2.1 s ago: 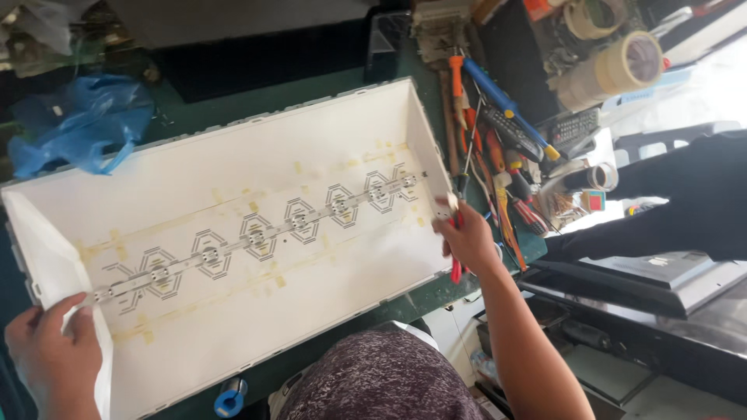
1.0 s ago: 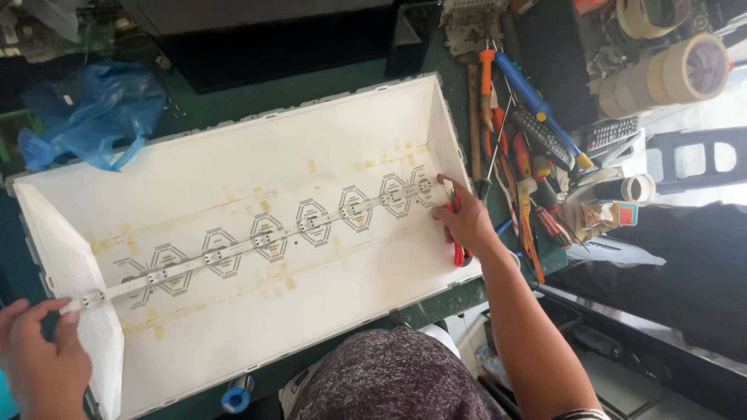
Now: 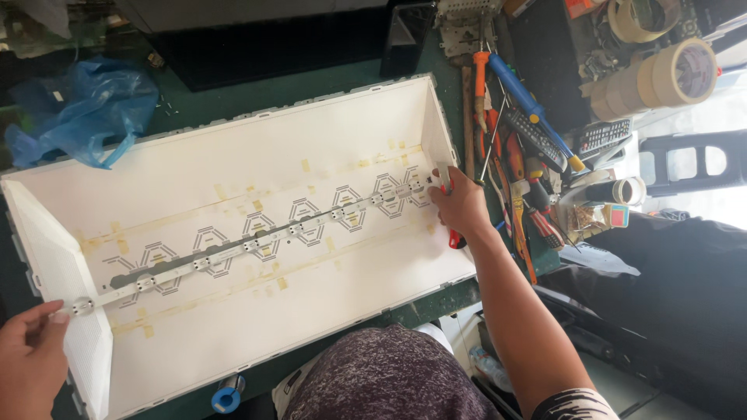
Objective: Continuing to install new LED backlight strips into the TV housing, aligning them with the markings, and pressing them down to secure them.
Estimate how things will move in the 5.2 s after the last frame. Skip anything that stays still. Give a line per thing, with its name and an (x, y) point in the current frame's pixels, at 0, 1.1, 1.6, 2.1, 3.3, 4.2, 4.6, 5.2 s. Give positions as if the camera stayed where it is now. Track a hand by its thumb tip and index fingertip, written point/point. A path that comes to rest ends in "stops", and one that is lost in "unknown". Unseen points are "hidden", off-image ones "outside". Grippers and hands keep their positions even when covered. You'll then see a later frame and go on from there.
long white LED backlight strip: (252, 244) (257, 241) (263, 237) (261, 239) (293, 229) (264, 238) (266, 233) (271, 233)
red utility knife: (449, 207) (454, 214) (456, 213) (448, 211) (456, 205) (448, 190) (454, 192) (499, 197)
left hand: (62, 314)/(61, 308) (81, 318)/(72, 301) (80, 309)/(78, 296) (82, 319)/(80, 309) (85, 313)/(82, 299) (86, 308)/(83, 295) (113, 299)/(101, 276) (385, 210)/(385, 195)
right hand: (437, 196)/(437, 189) (440, 206)/(435, 187) (442, 202)/(441, 187) (435, 202)/(430, 182) (437, 192)/(453, 193) (441, 189)/(454, 192) (442, 193)/(453, 190) (475, 199)/(486, 189)

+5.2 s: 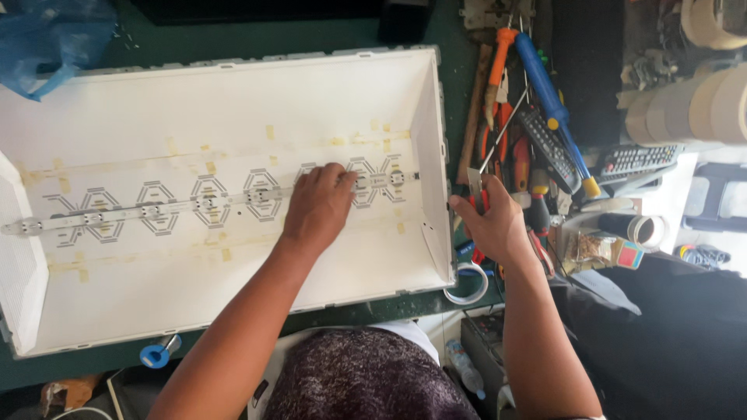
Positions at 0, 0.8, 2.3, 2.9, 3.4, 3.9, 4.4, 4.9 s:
long white LED backlight strip: (212, 203) (215, 226) (219, 204) (218, 196) stops
red utility knife: (480, 210) (455, 184) (429, 167) (420, 172) stops
left hand: (350, 199)/(353, 182) (360, 228)/(363, 218) (369, 197)/(364, 181) (332, 191)/(328, 184) (334, 191)/(329, 187) (332, 192)/(331, 189) (324, 194)/(334, 189) (325, 195)/(334, 188)
right hand: (450, 207)/(469, 197) (446, 194)/(445, 179) (427, 181)/(421, 164) (420, 186)/(420, 171) stops

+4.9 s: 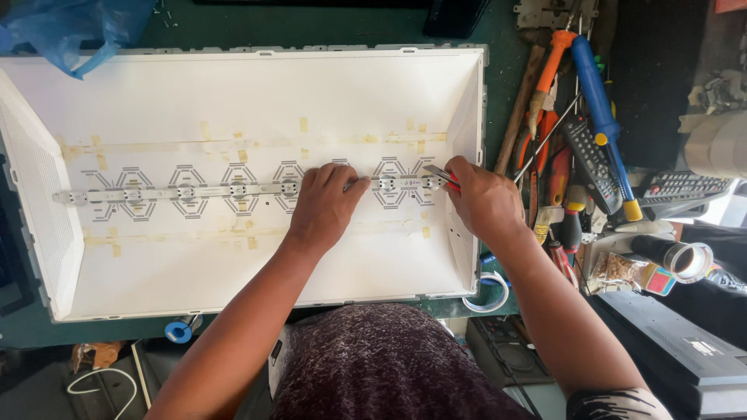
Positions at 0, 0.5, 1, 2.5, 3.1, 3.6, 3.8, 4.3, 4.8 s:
left hand: (355, 196)/(365, 190) (359, 196)/(366, 191) (359, 195)/(366, 190) (359, 195)/(364, 191) (362, 201)/(366, 197) (389, 240)/(376, 201) (394, 236)/(376, 198) (393, 241)/(376, 197) (394, 242)/(377, 197)
right hand: (457, 195)/(455, 182) (459, 198)/(458, 181) (458, 197)/(461, 177) (458, 197)/(458, 180) (454, 197)/(457, 180) (457, 197)/(458, 178) (457, 198)/(459, 178) (462, 195)/(454, 178) (458, 200)/(458, 167)

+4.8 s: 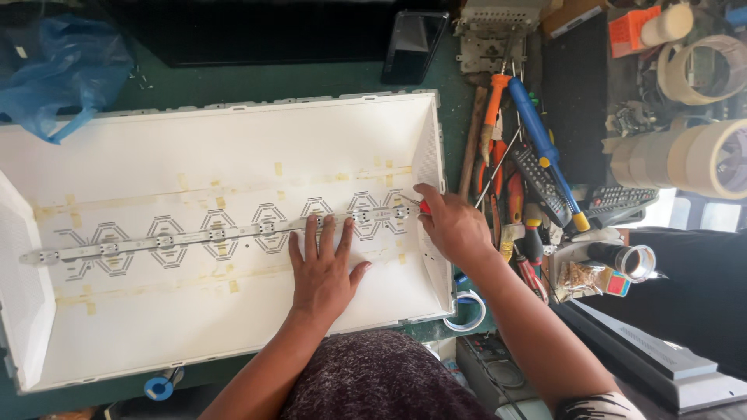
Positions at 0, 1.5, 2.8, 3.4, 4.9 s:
right hand: (426, 224)/(423, 194) (429, 223)/(425, 199) (399, 217)/(385, 217) (407, 216)/(390, 216) (423, 214)/(411, 216)

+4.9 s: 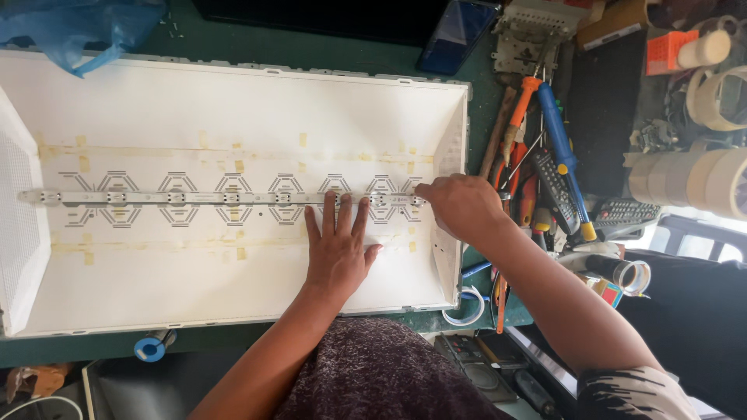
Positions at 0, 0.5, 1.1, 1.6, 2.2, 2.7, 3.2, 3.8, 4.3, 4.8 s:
red utility knife: hidden (425, 205) (430, 211) (430, 207) hidden hidden hidden hidden (447, 208) (442, 211)
right hand: (443, 205)/(431, 205) (429, 210)/(422, 200) (432, 221)/(425, 210) (433, 218)/(426, 210) (421, 217)/(413, 213) (418, 217)/(405, 211) (425, 215)/(412, 210) (442, 220)/(431, 216) (448, 220)/(441, 208) (439, 224)/(436, 208)

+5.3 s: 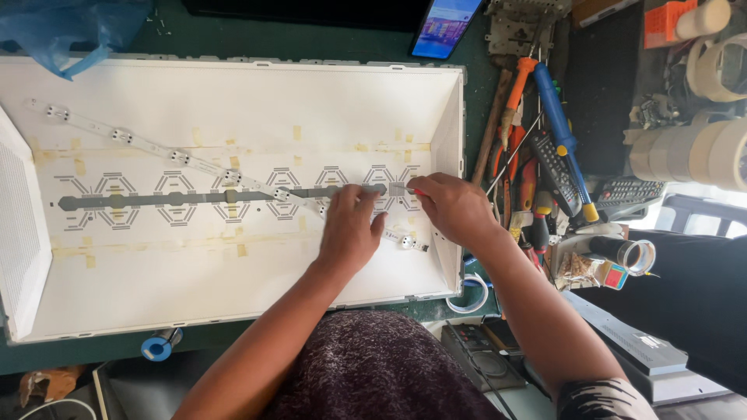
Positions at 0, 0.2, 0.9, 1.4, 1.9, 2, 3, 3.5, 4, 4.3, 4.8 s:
red utility knife: (418, 194) (427, 183) (437, 186) (436, 186) (437, 185) (438, 183) hidden hidden hidden hidden hidden
left hand: (380, 221)/(378, 200) (375, 201)/(372, 177) (386, 198)/(390, 174) (379, 201)/(383, 181) (401, 197)/(397, 177) (400, 198)/(397, 181) (394, 199)/(396, 190) stops
right hand: (424, 202)/(416, 193) (427, 197)/(421, 185) (435, 201)/(432, 185) (436, 199)/(432, 185) (435, 197)/(432, 183) (435, 197)/(432, 184) (441, 195)/(424, 192) (449, 197)/(433, 198) (443, 199)/(431, 199) stops

